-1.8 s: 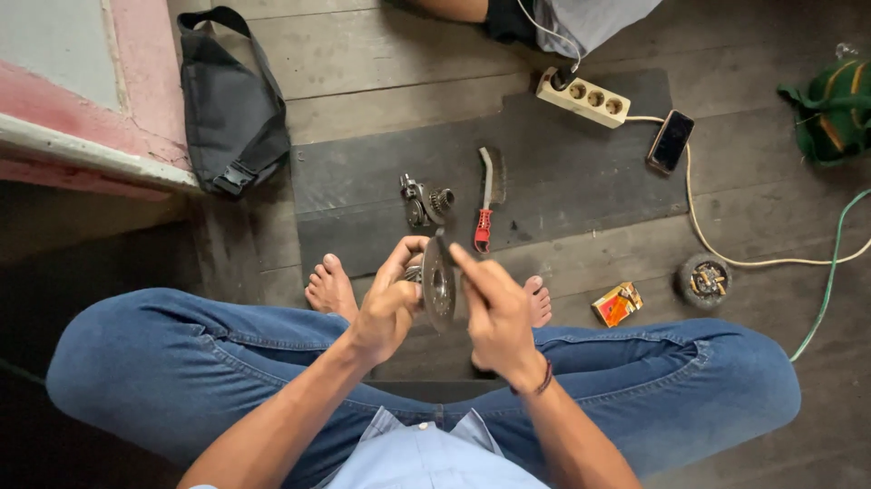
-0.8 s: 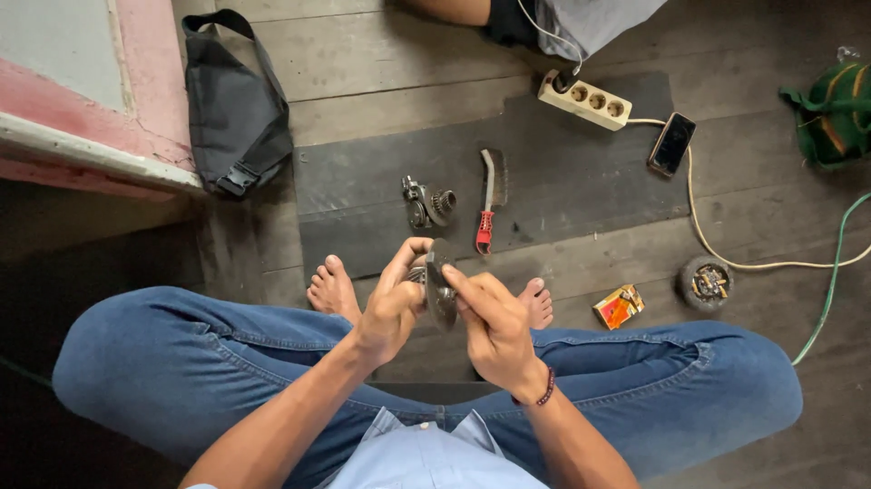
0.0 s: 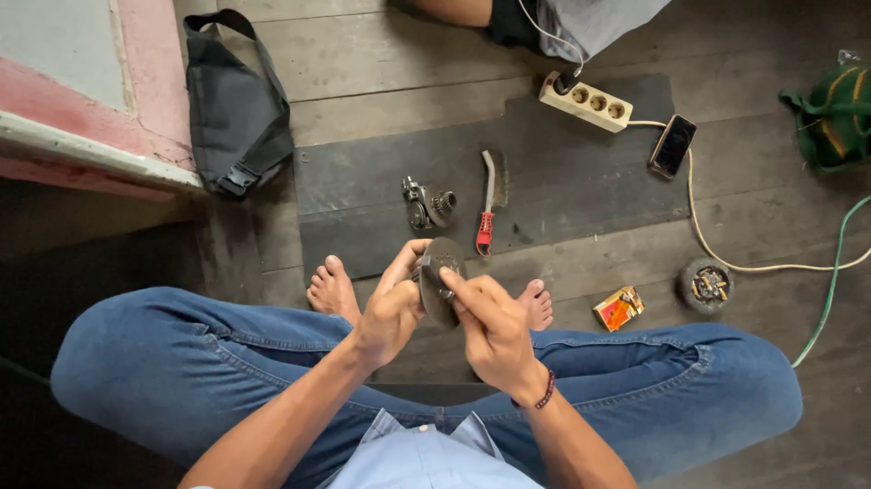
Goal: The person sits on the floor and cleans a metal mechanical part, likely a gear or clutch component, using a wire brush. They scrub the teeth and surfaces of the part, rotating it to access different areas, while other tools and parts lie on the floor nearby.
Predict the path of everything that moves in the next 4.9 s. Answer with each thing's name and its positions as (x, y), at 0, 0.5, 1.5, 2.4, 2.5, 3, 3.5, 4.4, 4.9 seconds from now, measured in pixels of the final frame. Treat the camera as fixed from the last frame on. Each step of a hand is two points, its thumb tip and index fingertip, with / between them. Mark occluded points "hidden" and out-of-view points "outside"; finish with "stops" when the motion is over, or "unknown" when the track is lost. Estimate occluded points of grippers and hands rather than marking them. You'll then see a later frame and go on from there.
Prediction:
metal gear with round plate: (438, 283) (432, 275) (450, 275) (454, 275) (453, 272) (428, 271) (422, 269) (417, 270) (442, 293)
thin dark metal file: (438, 270) (446, 253) (462, 254) (489, 327) (488, 330) (438, 323) (438, 308) (477, 272) (487, 270)
left hand: (421, 297)/(445, 252) (409, 252)/(443, 253) (433, 277)/(449, 245) (416, 265)/(437, 240) (416, 254)/(441, 240) (419, 252)/(415, 225) (365, 231)/(424, 216) (364, 236)/(395, 241) (432, 251)/(458, 265)
right hand: (458, 297)/(438, 271) (463, 283)/(449, 254) (470, 290)/(457, 256) (507, 252)/(470, 267) (524, 265)/(480, 252) (440, 315)/(428, 302) (434, 309)/(452, 303) (467, 269)/(485, 281) (489, 262)/(495, 277)

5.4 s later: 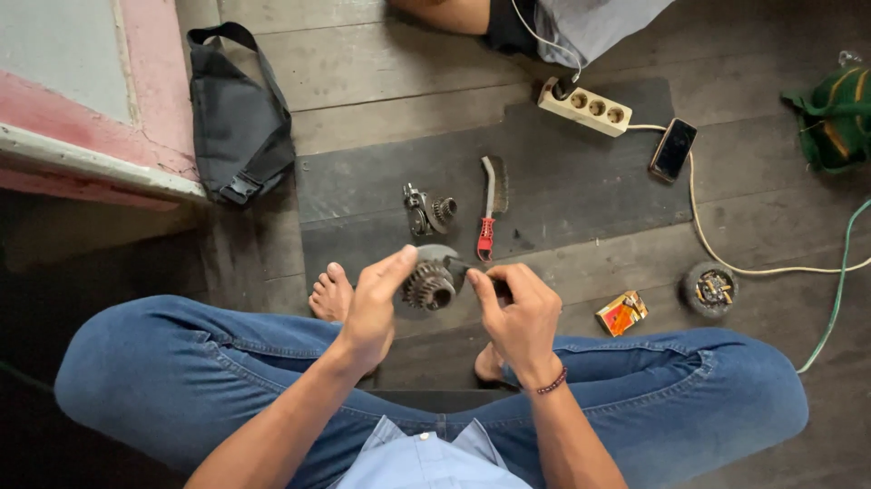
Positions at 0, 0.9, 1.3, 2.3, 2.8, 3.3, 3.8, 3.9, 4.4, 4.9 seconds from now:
metal gear with round plate: (430, 281) (426, 259) (409, 263) (425, 271) (415, 255) (429, 278) (433, 285) (432, 274) (419, 258) (424, 262)
thin dark metal file: (472, 276) (454, 295) (467, 275) (470, 267) (452, 296) (474, 277) (474, 271) (474, 268) (457, 284) (458, 293)
left hand: (415, 245)/(443, 249) (382, 242)/(413, 231) (357, 242)/(339, 254) (387, 245)/(420, 237) (370, 238)/(401, 223) (393, 247)/(426, 253) (410, 251)/(440, 244) (391, 246)/(426, 249) (374, 243)/(410, 235) (377, 244)/(415, 239)
right hand: (469, 271)/(484, 282) (442, 294)/(455, 301) (461, 274)/(479, 283) (466, 268)/(475, 279) (444, 294)/(452, 308) (477, 276)/(482, 291) (474, 270)/(479, 285) (475, 269)/(480, 284) (457, 286)/(468, 299) (458, 296)/(467, 304)

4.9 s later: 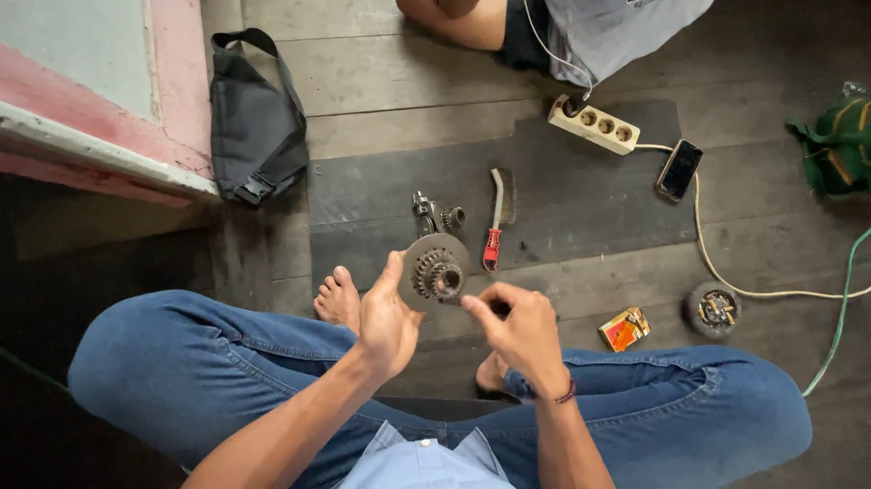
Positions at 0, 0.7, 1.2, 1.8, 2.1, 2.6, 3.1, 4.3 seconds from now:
metal gear with round plate: (435, 270) (445, 293) (435, 255) (452, 251) (459, 256) (430, 234) (412, 229) (443, 243)
red-handled wire brush: (497, 219) (497, 219) (497, 219) (497, 219) (497, 219) (497, 219) (497, 219) (541, 192)
thin dark metal file: (467, 302) (486, 283) (469, 290) (531, 266) (494, 242) (473, 258) (461, 275) hidden
left hand: (390, 252)/(427, 247) (419, 263)/(450, 259) (391, 241)/(422, 223) (407, 223)/(450, 219) (413, 236)/(451, 235) (381, 229)/(418, 219) (359, 221)/(400, 207) (428, 247)/(448, 224)
right hand: (467, 305)/(476, 313) (485, 285)/(492, 296) (469, 291)/(476, 304) (534, 267)/(543, 258) (512, 265)/(499, 246) (499, 285)/(477, 263) (489, 290)/(469, 275) (535, 215)/(526, 217)

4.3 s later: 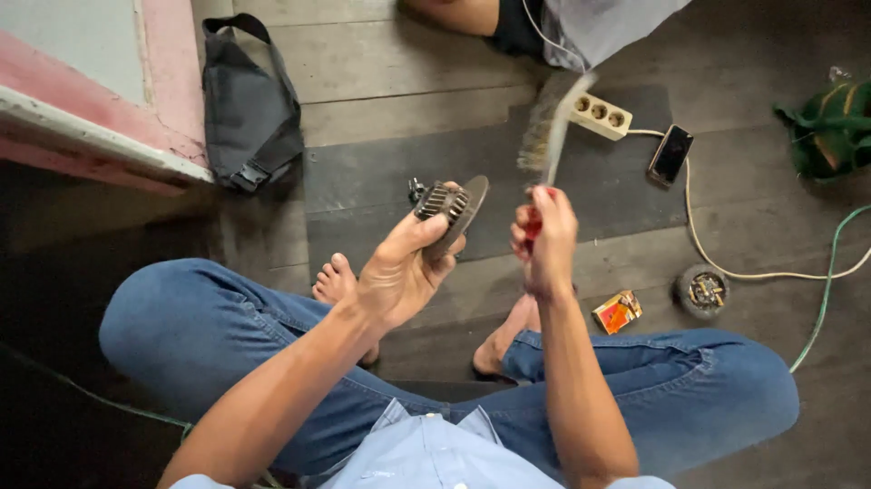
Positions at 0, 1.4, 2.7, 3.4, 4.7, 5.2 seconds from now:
metal gear with round plate: (452, 212) (470, 211) (457, 230) (431, 218) (448, 235) (437, 237)
red-handled wire brush: (548, 166) (467, 256) (513, 256) (483, 243) (467, 267) (476, 258)
left hand: (437, 214)/(457, 194) (422, 207)/(446, 209) (428, 209)/(456, 220) (394, 197)/(426, 200) (404, 224)/(426, 228) (406, 218)/(430, 209)
right hand: (541, 191)/(532, 194) (481, 287)/(493, 278) (512, 284)/(511, 285) (489, 269)/(502, 280) (482, 282)/(493, 287) (486, 277)/(498, 280)

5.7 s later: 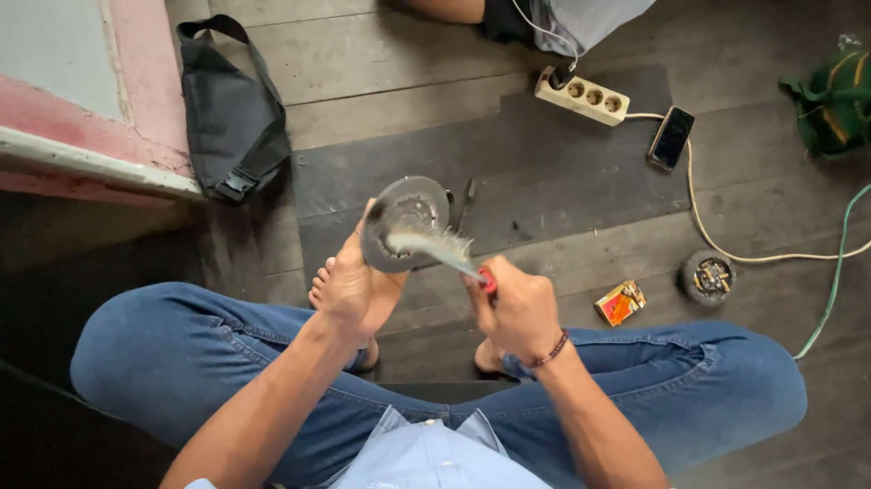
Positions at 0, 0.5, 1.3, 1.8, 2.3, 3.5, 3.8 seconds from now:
metal gear with round plate: (406, 224) (462, 258) (469, 267) stops
red-handled wire brush: (455, 258) (527, 212) (525, 227) (527, 227) (527, 224) (538, 231) (534, 226)
left hand: (372, 211)/(397, 201) (440, 249)/(460, 227) (459, 261)/(471, 236) (462, 263)/(470, 238) (454, 259)/(461, 231) (462, 291)/(472, 234) (459, 291)/(468, 235)
right hand: (467, 280)/(483, 287) (434, 315)/(496, 282) (444, 313)/(498, 297) (444, 312)/(498, 294) (442, 312)/(497, 290) (450, 322)/(508, 313) (447, 322)/(505, 317)

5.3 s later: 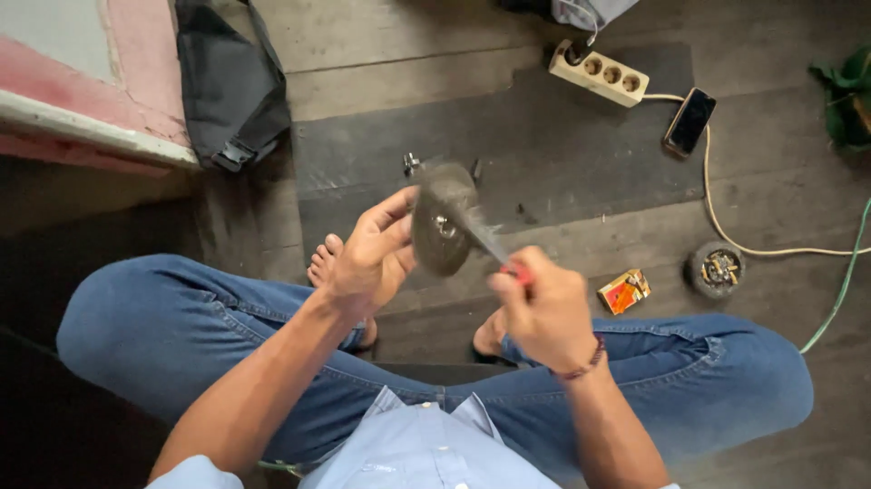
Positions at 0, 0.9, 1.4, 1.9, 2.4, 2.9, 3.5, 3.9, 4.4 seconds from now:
metal gear with round plate: (442, 220) (435, 228) (426, 213) (432, 214) (428, 195) (431, 203) (440, 213) (432, 211) (438, 206)
red-handled wire brush: (482, 236) (477, 231) (497, 203) (493, 225) (531, 187) (523, 200) (546, 194) (528, 189) (542, 230)
left hand: (415, 216)/(441, 188) (409, 218)/(440, 184) (400, 197)/(413, 190) (424, 211)/(438, 274) (414, 208)/(438, 196) (402, 196)/(448, 193) (392, 239)/(368, 201) (399, 219)/(443, 192) (397, 200)/(448, 218)
right hand: (495, 275)/(508, 281) (500, 272)/(510, 275) (495, 259)/(513, 274) (503, 254)/(512, 277) (534, 236)/(545, 254) (521, 245)/(538, 269) (524, 253)/(536, 270) (516, 251)/(529, 260) (524, 252)/(539, 279)

